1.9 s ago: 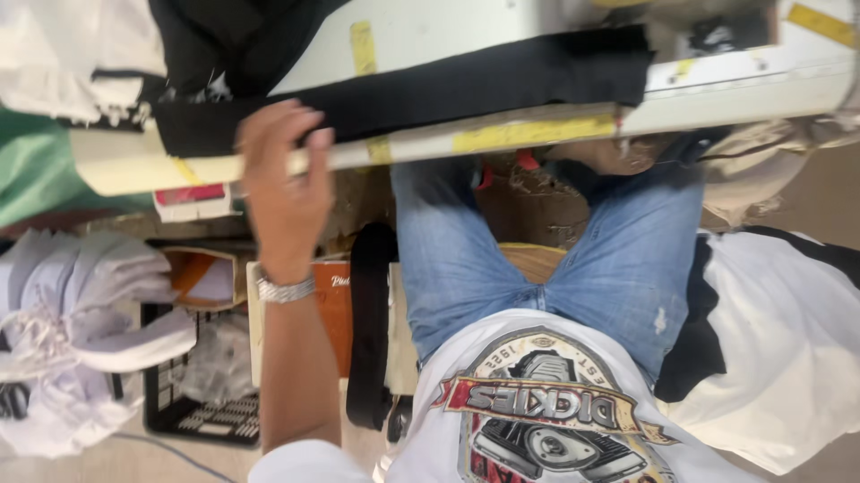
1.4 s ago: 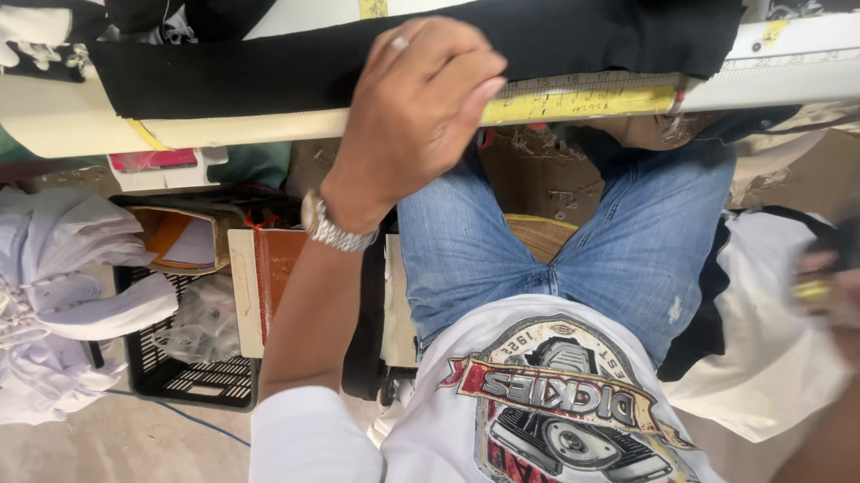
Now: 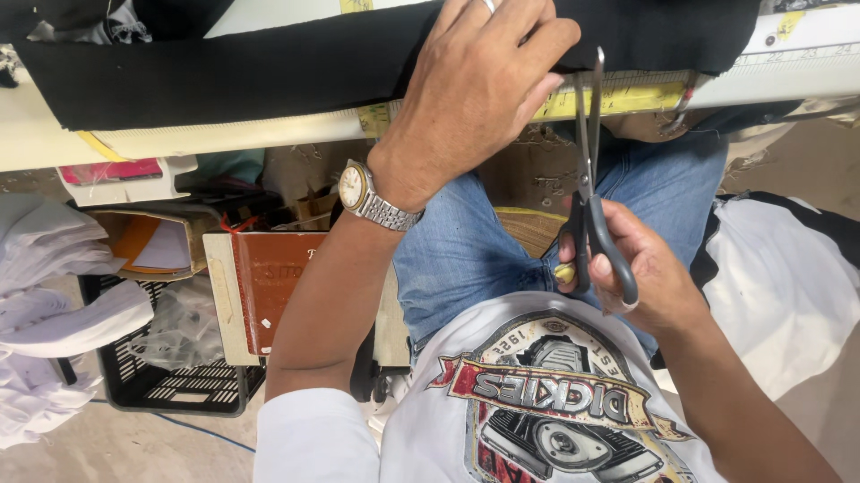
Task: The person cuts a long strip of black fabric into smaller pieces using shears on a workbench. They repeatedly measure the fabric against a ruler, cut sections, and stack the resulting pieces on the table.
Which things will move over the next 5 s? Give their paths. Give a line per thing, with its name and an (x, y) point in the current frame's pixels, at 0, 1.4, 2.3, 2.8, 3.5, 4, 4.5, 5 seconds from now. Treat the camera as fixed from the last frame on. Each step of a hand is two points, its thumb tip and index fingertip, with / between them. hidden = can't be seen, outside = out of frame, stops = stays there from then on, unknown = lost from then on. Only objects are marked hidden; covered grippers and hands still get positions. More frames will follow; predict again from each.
black-handled shears: (589, 190) (595, 197) (579, 122) (591, 96) (588, 75) (641, 124) (586, 185) (582, 167)
layered black fabric strip: (396, 56) (379, 66) (389, 59) (399, 54) (387, 59) (368, 24) (387, 54) (390, 57)
left hand: (559, 84)/(559, 54) (550, 32)/(568, 17) (552, 44)/(546, 69) (547, 63)/(552, 67) (540, 72)/(547, 69) outside (543, 73)/(563, 62) (549, 50)/(562, 62)
right hand: (600, 274)/(566, 214) (604, 283)/(574, 223) (576, 194)/(544, 152) (600, 170)/(549, 138) (595, 141)/(555, 138) (631, 229)/(596, 165) (597, 263)/(557, 220) (590, 248)/(552, 201)

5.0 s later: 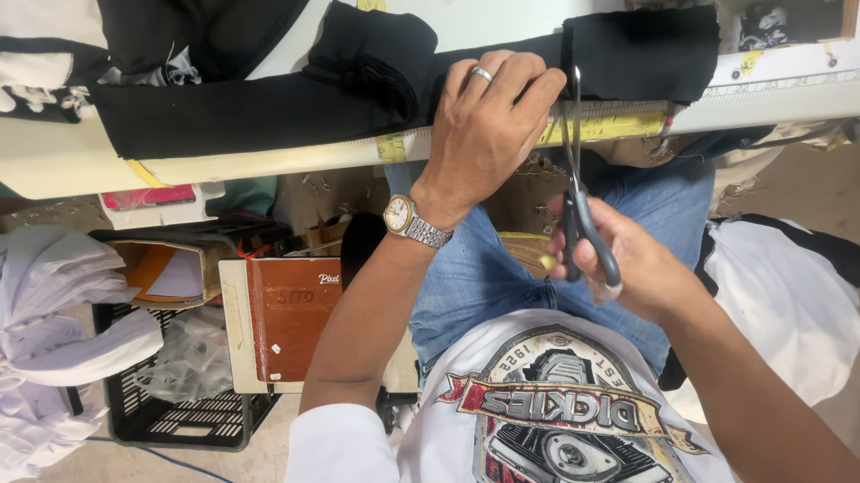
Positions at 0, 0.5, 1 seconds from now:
black-handled shears: (575, 185) (570, 152) (564, 125)
left hand: (540, 84)/(552, 93) (544, 91)/(550, 105) (544, 109)/(555, 99)
right hand: (585, 256)/(550, 218) (560, 213)/(543, 193) (556, 181)/(548, 184)

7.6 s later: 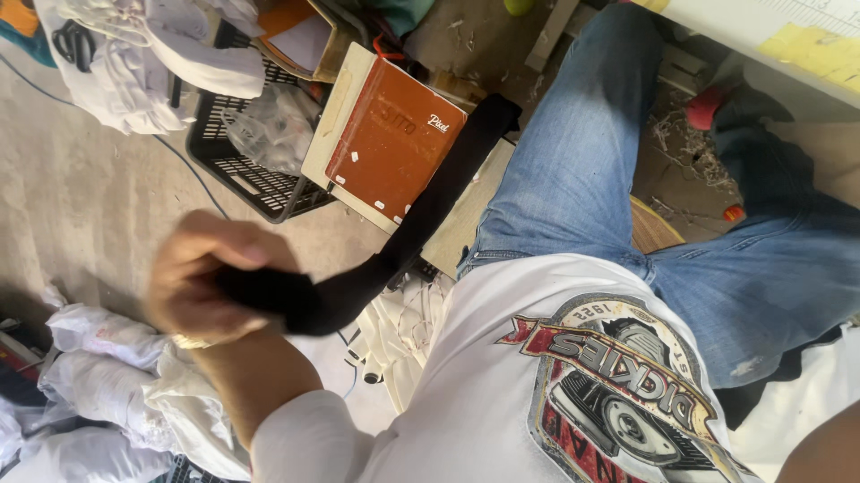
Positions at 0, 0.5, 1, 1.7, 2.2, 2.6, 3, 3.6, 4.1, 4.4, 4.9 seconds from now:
bundle of black fabric strips: (343, 295) (638, 260) outside outside (851, 266) (844, 267) (846, 267) (831, 266) (839, 269) (846, 271) (842, 260)

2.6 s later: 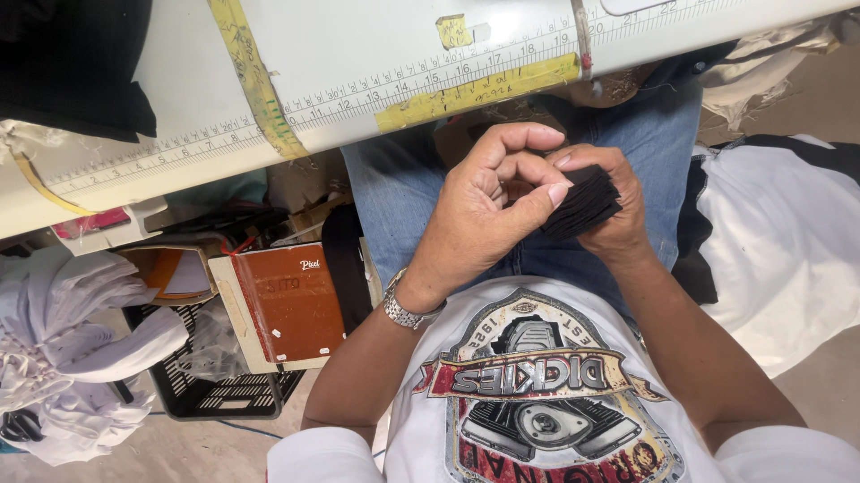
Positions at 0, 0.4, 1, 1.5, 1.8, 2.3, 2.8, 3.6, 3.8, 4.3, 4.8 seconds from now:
bundle of black fabric strips: (580, 203) (579, 204) (571, 209) (574, 211) (576, 212) (569, 204) (564, 202) (552, 203) (543, 197) (540, 190) (539, 192)
left hand: (563, 197)/(558, 146) (555, 195)/(551, 150) (548, 204)/(542, 154) (547, 213)/(548, 175) (553, 212)/(560, 187) (540, 210)/(553, 177) (543, 216)/(551, 194) (522, 203)/(525, 200) (489, 200)/(522, 198) (531, 212)/(533, 202) (523, 209)/(523, 206)
right hand: (561, 203)/(569, 178) (563, 210)/(569, 181) (555, 216)/(564, 186) (560, 219)/(565, 187) (554, 215)/(567, 184) (553, 213)/(565, 182) (551, 217)/(564, 179) (545, 219)/(557, 189) (540, 213)/(553, 189) (540, 205)/(547, 182) (533, 206)/(541, 185)

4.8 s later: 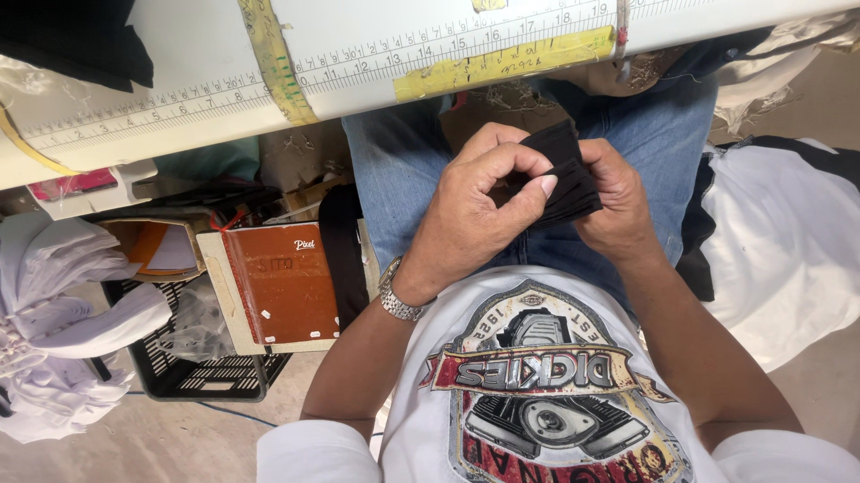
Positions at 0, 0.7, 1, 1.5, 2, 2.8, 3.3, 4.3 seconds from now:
bundle of black fabric strips: (560, 174) (557, 171) (558, 171) (550, 161) (546, 162) (545, 161) (556, 160) (542, 175)
left hand: (548, 190)/(548, 186) (543, 182)/(544, 184) (540, 178)/(541, 180) (542, 188)/(525, 100) (536, 169)/(531, 146) (542, 195)/(544, 179) (555, 194)/(550, 194) (531, 165)/(528, 152)
right hand: (549, 191)/(558, 170) (547, 186)/(557, 168) (555, 185)/(571, 158) (560, 180)/(595, 135) (552, 181)/(580, 135) (545, 189)/(573, 138) (548, 188)/(575, 139) (545, 194)/(568, 146)

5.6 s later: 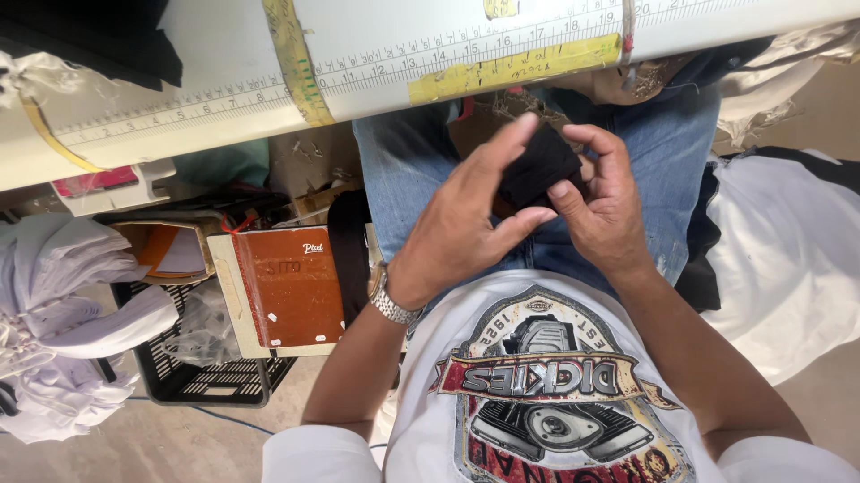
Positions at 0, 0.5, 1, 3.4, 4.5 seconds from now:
bundle of black fabric strips: (542, 169) (664, 26) (432, 48) (353, 27) (327, 38)
right hand: (555, 193)/(570, 142) (533, 181)/(531, 151) outside (846, 191)/(808, 193) (574, 240)/(550, 182)

